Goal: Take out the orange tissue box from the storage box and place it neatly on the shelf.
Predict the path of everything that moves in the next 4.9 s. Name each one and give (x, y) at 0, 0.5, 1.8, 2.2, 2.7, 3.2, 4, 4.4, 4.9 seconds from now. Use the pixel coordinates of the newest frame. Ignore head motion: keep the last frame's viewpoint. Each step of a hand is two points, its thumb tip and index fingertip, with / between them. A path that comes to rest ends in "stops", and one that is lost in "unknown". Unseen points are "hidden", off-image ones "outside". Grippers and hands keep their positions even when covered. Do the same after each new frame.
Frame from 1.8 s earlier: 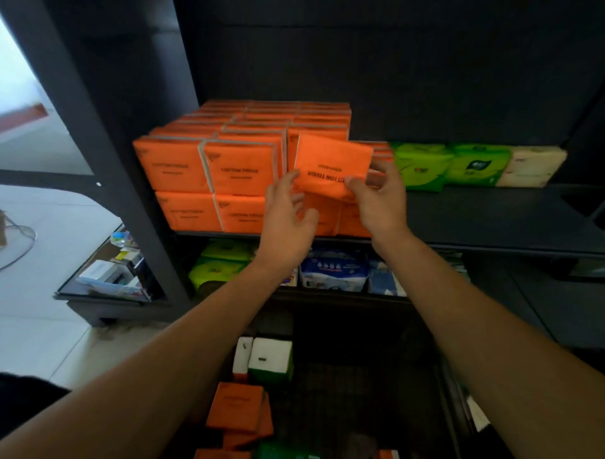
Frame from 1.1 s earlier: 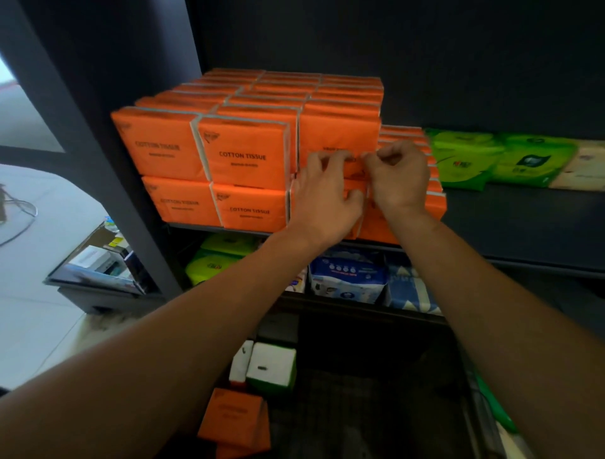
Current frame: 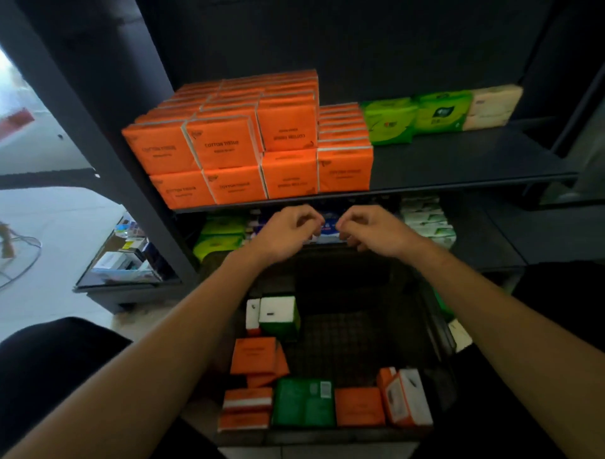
orange cotton tissue pack: (408, 397) (408, 397) (339, 358) (318, 341) (298, 321) (293, 224) (284, 133) stops
left hand: (316, 221)/(326, 225) (324, 340)/(330, 343) (328, 352)/(318, 344) (306, 340)/(304, 336) (274, 331)/(284, 304) (270, 259)/(278, 250) (279, 191)/(280, 162) (286, 184)/(270, 137) (279, 203)/(291, 189)
right hand: (339, 225)/(336, 231) (356, 342)/(357, 347) (342, 352)/(344, 344) (337, 310)/(333, 335) (314, 311)/(315, 337) (313, 229)/(321, 228) (303, 134)/(311, 123) (311, 136)/(320, 132) (303, 179)/(298, 188)

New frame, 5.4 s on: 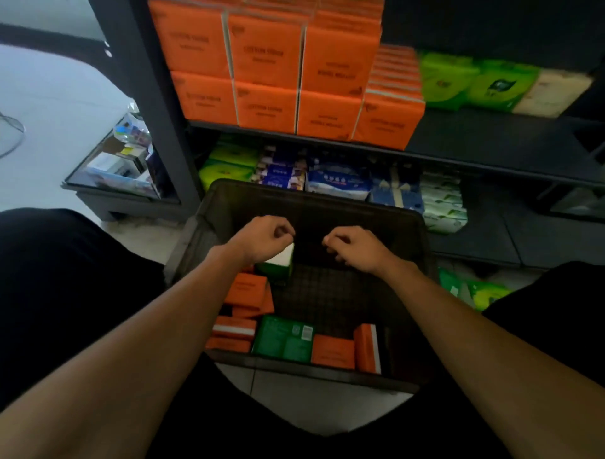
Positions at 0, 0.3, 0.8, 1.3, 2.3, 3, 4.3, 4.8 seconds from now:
orange cotton tissue pack: (367, 348) (367, 348) (363, 357) (361, 367) (309, 222) (355, 136) (417, 18) (416, 15)
left hand: (291, 236)/(294, 236) (296, 278)/(298, 279) (329, 314)/(330, 320) (333, 339)/(339, 340) (282, 214)/(287, 202) (326, 131)/(319, 111) (424, 2)/(429, 1) (413, 22)/(413, 29)
right hand: (324, 237)/(320, 245) (324, 282)/(322, 291) (347, 326)/(347, 321) (340, 328)/(351, 329) (336, 215)/(331, 199) (376, 132)/(375, 130) (418, 20)/(422, 18) (424, 32)/(430, 29)

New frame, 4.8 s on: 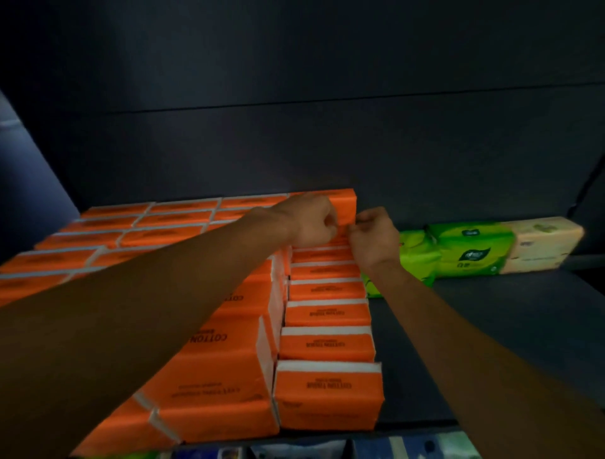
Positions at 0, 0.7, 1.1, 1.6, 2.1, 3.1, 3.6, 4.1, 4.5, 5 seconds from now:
orange cotton tissue pack: (336, 212) (323, 214) stops
left hand: (332, 226)/(336, 227) (318, 258)/(332, 257) outside outside outside outside outside outside outside outside/(241, 424)
right hand: (353, 225)/(359, 218) (379, 274)/(373, 272) outside outside outside outside outside outside outside outside

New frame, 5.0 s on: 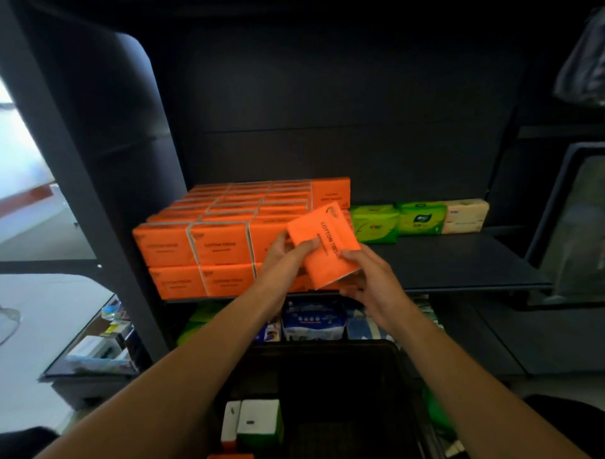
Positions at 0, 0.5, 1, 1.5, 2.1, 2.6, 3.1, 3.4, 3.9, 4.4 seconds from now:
orange cotton tissue pack: (324, 245) (347, 209) (357, 197) (338, 198) (337, 202) (335, 197) stops
orange cotton tissue pack: (230, 456) (230, 456) (230, 456) (230, 456) (230, 456) (230, 456) (230, 456) (230, 456) (230, 456) outside
left hand: (318, 240)/(306, 225) (332, 208)/(332, 190) (331, 192)/(337, 179) (330, 196)/(337, 187) (328, 194)/(329, 193) (334, 195)/(340, 197) (316, 239)/(329, 238) (295, 326)/(307, 326) (260, 424)/(269, 427) outside
right hand: (343, 249)/(335, 240) (357, 220)/(361, 212) (362, 203)/(367, 198) (345, 198)/(348, 190) (347, 205)/(348, 196) (353, 202)/(348, 200) (333, 244)/(327, 244) (323, 318)/(317, 325) (273, 411)/(271, 420) outside

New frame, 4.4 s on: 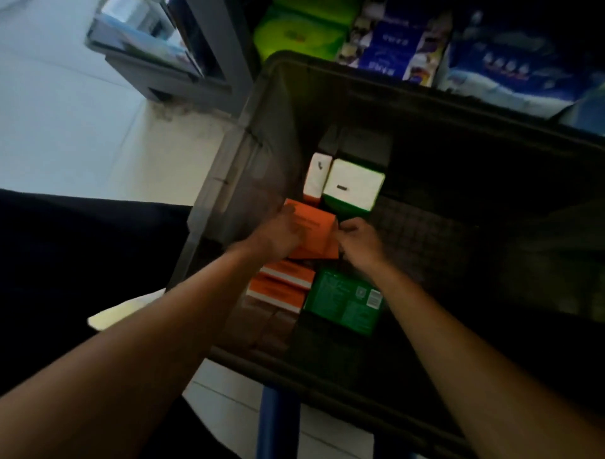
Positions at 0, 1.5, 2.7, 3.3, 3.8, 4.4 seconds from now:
orange cotton tissue pack: (310, 228) (525, 159) hidden hidden hidden hidden
left hand: (305, 229)/(291, 210) (424, 137)/(444, 110) unknown
right hand: (331, 226)/(336, 234) outside/(573, 122) unknown

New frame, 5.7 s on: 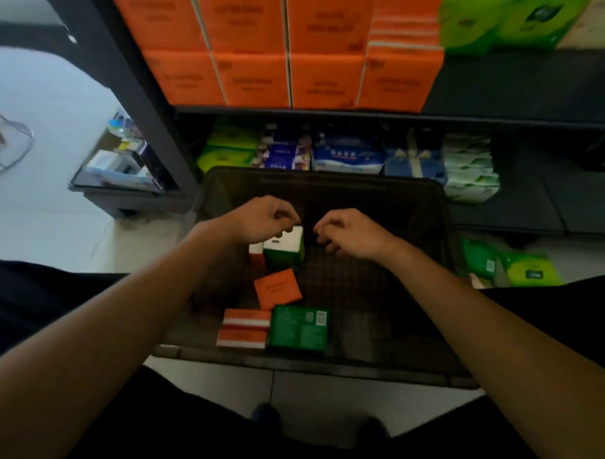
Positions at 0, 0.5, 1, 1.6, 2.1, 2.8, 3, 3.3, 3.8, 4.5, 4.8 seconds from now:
orange cotton tissue pack: (278, 289) (278, 289) (277, 289) (264, 286) (276, 234) (401, 62) outside outside outside outside outside
left hand: (292, 220)/(299, 223) (263, 276)/(267, 282) (262, 297)/(262, 301) (243, 293)/(244, 304) (242, 232)/(249, 246) (367, 44)/(363, 36) outside outside outside outside outside
right hand: (319, 225)/(311, 232) (299, 274)/(295, 281) (291, 289)/(295, 285) (280, 277)/(281, 284) (299, 232)/(297, 223) (427, 66)/(426, 67) outside outside outside outside outside

